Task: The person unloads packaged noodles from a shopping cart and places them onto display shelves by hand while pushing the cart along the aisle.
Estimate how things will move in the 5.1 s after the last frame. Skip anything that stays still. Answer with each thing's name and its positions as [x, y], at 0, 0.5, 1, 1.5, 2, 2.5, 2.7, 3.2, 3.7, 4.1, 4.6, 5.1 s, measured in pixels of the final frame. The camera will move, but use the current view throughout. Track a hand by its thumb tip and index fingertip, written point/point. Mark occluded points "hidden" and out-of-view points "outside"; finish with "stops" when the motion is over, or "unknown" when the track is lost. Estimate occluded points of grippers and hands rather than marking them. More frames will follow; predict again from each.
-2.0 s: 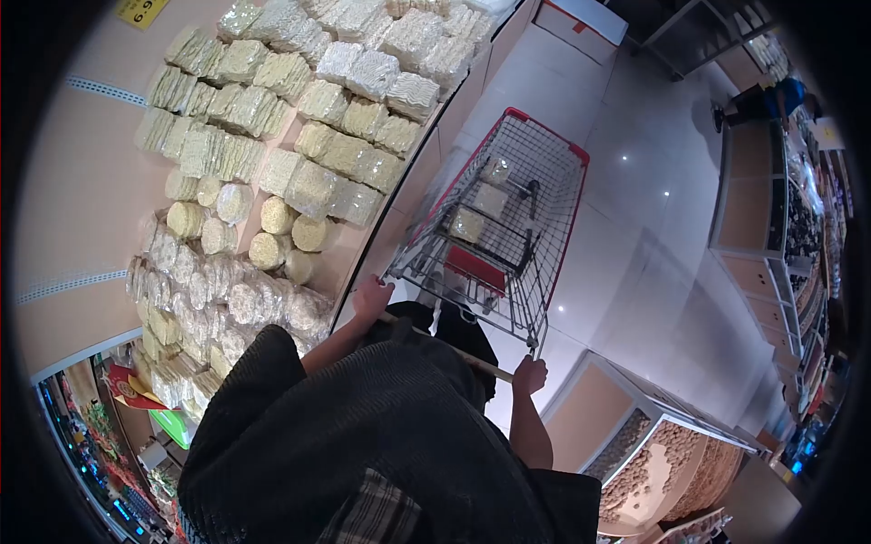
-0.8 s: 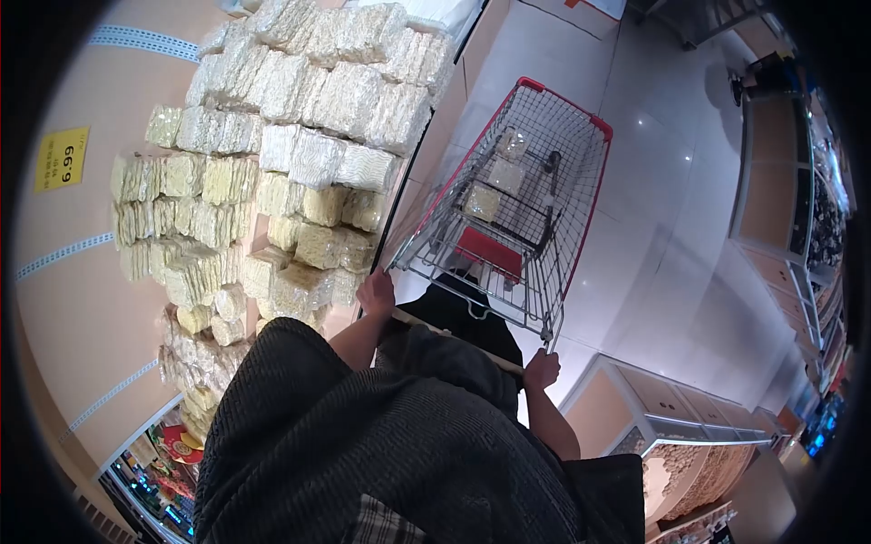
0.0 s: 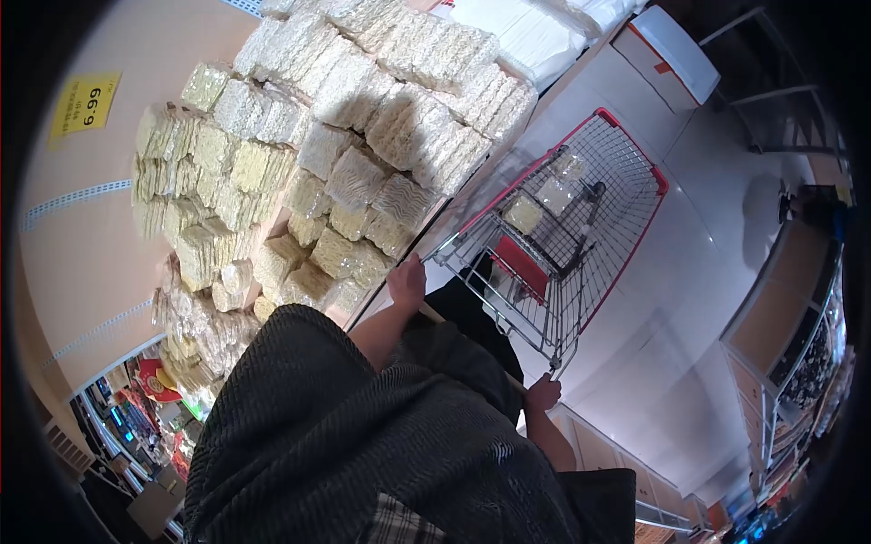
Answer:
red-trimmed wire shopping cart: [551, 231] [553, 233] [548, 266] [554, 285] [568, 266] [560, 241] [564, 232] [568, 210] [569, 196] [580, 190] [577, 216] [551, 260]
white wavy noodle pack: [570, 167] [570, 167] [570, 167] [570, 167] [570, 167] [570, 167] [570, 167] [570, 167] [570, 148] [589, 183] [528, 293] [493, 347]
left hand: [421, 266]/[416, 265] [425, 265]/[421, 265] [426, 307]/[421, 308] [438, 334]/[432, 335] [447, 318]/[441, 319] [444, 293]/[438, 294] [446, 289]/[440, 289] [448, 291]/[443, 290] [453, 282]/[448, 275] [460, 272]/[452, 264] [455, 286]/[449, 279] [442, 316]/[434, 308]
right hand: [547, 374]/[547, 385] [551, 370]/[551, 380] [555, 392]/[555, 400] [563, 405]/[563, 412] [575, 393]/[574, 401] [570, 375]/[572, 382] [582, 366]/[596, 371] [554, 166]/[586, 172] [563, 147]/[578, 158] [595, 204]/[595, 195] [537, 312]/[541, 296] [506, 364]/[510, 336]

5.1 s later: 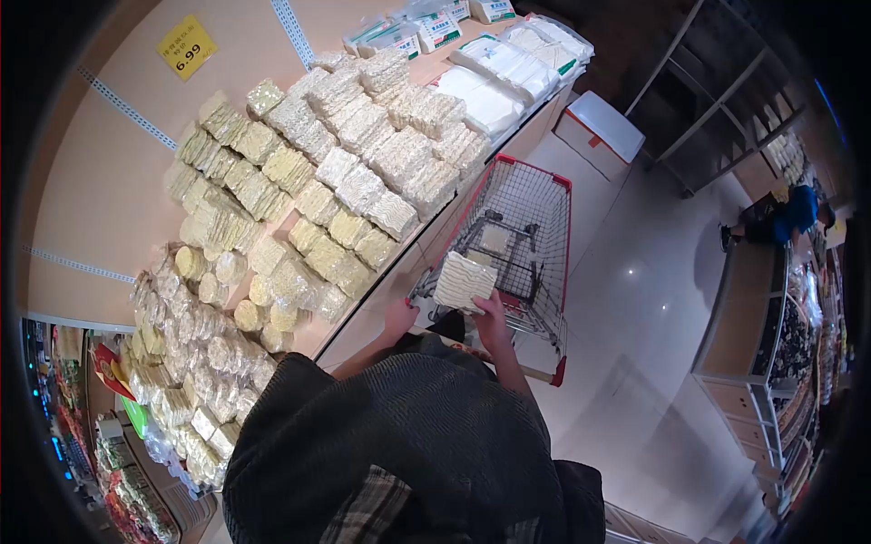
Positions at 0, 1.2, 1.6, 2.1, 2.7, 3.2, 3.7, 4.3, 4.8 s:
red-trimmed wire shopping cart: [506, 253] [484, 257] [472, 243] [484, 243] [500, 240] [501, 241] [493, 264] [469, 281] [447, 310]
white wavy noodle pack: [465, 283] [337, 226] [327, 163] [334, 163] [326, 163] stops
left hand: [416, 311]/[408, 307] [315, 239]/[326, 233] [306, 162]/[315, 171] [316, 163]/[324, 177] [401, 293]/[391, 272] [396, 291]/[389, 279] [383, 314]/[378, 314] [363, 337]/[359, 341] [345, 355]/[341, 358]
right hand: [479, 300]/[479, 283] [423, 341]/[433, 334] [414, 329]/[428, 324] [417, 330]/[428, 325] [441, 308]/[450, 305] [540, 351]/[540, 361] [532, 381]/[531, 389] [505, 410]/[505, 420] [476, 433]/[477, 441]

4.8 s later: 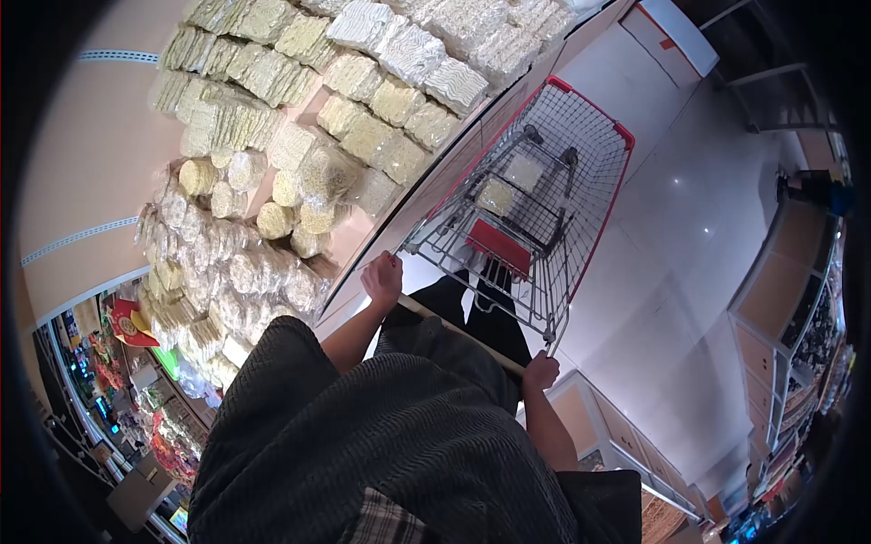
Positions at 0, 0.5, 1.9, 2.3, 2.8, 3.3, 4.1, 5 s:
red-trimmed wire shopping cart: [523, 204] [509, 228] [462, 323] [464, 311] [468, 280] [478, 252] [498, 229] [557, 165]
yellow square noodle pack: [497, 197] [497, 197] [497, 197] [497, 197] [462, 258] [466, 242] [450, 239] [358, 122]
left hand: [396, 258]/[391, 262] [384, 280]/[379, 283] [375, 359]/[375, 361] [377, 365]/[376, 367] [377, 352]/[375, 350] [378, 325]/[375, 322] [425, 270]/[418, 240] [360, 131]/[354, 132]
right hand: [544, 352]/[542, 361] [523, 369]/[521, 377] [510, 396]/[525, 394] [452, 280]/[486, 273] [444, 258]/[477, 263] [474, 237]/[467, 238] [458, 260]/[475, 236] [467, 247]/[477, 232]

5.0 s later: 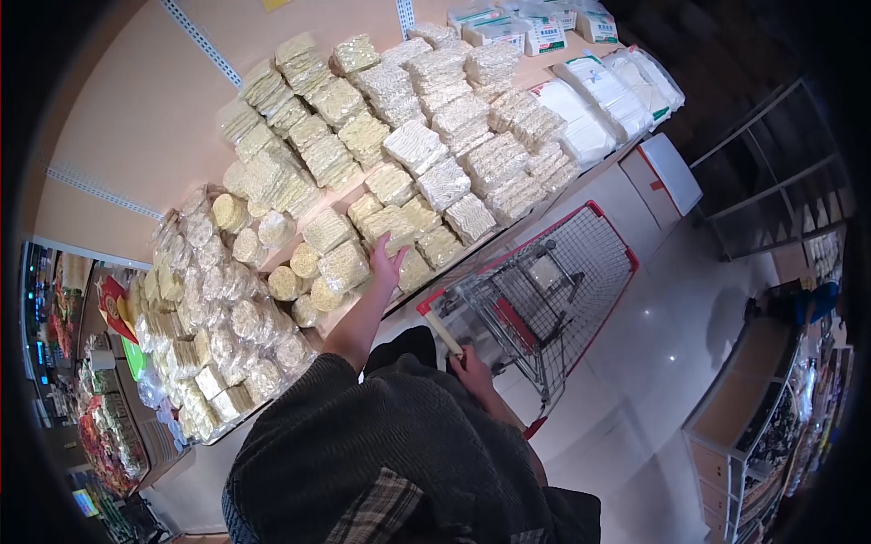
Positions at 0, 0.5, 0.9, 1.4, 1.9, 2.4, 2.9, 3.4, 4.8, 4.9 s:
red-trimmed wire shopping cart: [542, 302] [547, 293] [548, 296] [535, 305] [525, 302] [510, 327] [520, 340] stops
pale square noodle pack: [544, 272] [544, 272] [544, 272] [544, 272] [531, 277] [512, 314] [447, 351] [326, 367] [271, 335] [257, 328]
left hand: [387, 237]/[380, 236] [407, 250]/[377, 252] [452, 328]/[460, 310] [431, 364]/[432, 359] [420, 373]/[422, 366] [410, 385]/[407, 379] [408, 371]/[410, 356] [344, 364]/[355, 341] [296, 348]/[279, 330] [275, 340]/[266, 323]
right hand: [451, 360]/[462, 350] [456, 355]/[466, 347] [449, 373]/[456, 357] [531, 301]/[541, 304] [515, 284]/[542, 294] [526, 312]/[517, 317] [488, 363]/[491, 342] [391, 396]/[415, 368] [432, 413]/[437, 411] [433, 414]/[437, 411]

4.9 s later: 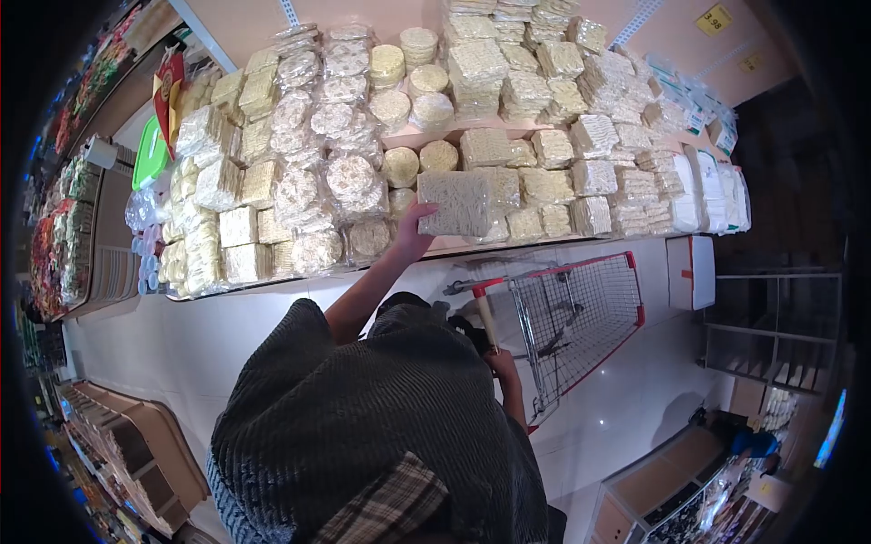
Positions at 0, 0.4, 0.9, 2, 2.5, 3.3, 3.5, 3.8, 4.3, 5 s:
red-trimmed wire shopping cart: [568, 324] [561, 321] [547, 323] [468, 346] [441, 349] [414, 344] [412, 343] [425, 341] [455, 338] [479, 334]
pale square noodle pack: [453, 204] [384, 221] [317, 256] [213, 232] [219, 227] [230, 226] stops
left hand: [438, 223]/[434, 200] [390, 245]/[376, 222] [312, 262]/[320, 252] [211, 232]/[214, 228] [218, 227]/[216, 217] [305, 351]/[298, 335] [308, 352]/[301, 336] [315, 353]/[310, 340] [339, 359]/[334, 347] [362, 347]/[352, 331]
right hand: [485, 356]/[486, 356] [474, 359]/[480, 364] [449, 354]/[455, 363] [359, 375]/[361, 380] [332, 377]/[338, 374] [310, 367]/[319, 370] [308, 365]/[318, 370] [315, 366]/[323, 372] [338, 374]/[346, 381] [353, 357]/[363, 365]

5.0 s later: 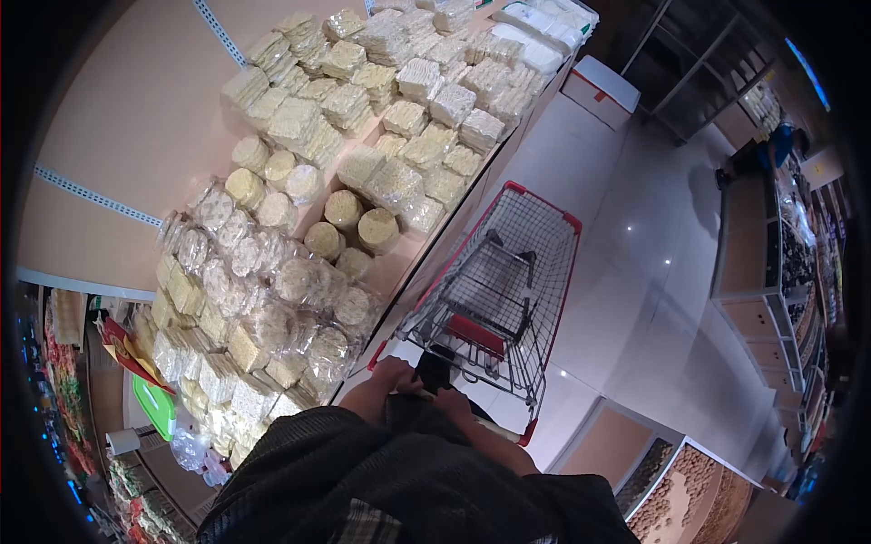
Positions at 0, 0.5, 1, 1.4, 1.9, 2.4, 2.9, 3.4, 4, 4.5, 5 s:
red-trimmed wire shopping cart: [494, 290] [507, 260] [528, 220] [556, 205] [573, 177] [574, 146] [577, 136] [586, 134] [586, 148] [578, 155] [569, 164]
cream ridged noodle pack: [487, 79] [487, 79] [487, 79] [487, 79] [487, 79] [487, 79] [487, 79] [493, 76] [563, 116] [554, 156] [539, 172]
left hand: [421, 383]/[404, 380] [430, 343]/[415, 340] [467, 291]/[447, 286] [484, 261]/[467, 255] [511, 224]/[495, 223] [532, 189]/[516, 191] [534, 118]/[530, 111] [505, 84]/[478, 61] [568, 119]/[554, 101] [557, 162]/[550, 140] [543, 178]/[537, 159]
right hand: [426, 398]/[440, 397] [437, 364]/[450, 365] [472, 313]/[483, 313] [539, 323]/[546, 326] [566, 286]/[569, 289] [585, 247]/[589, 251] [587, 215]/[592, 222] [593, 213]/[595, 215] [585, 224]/[584, 231] [584, 230]/[584, 235] [577, 224]/[584, 231]

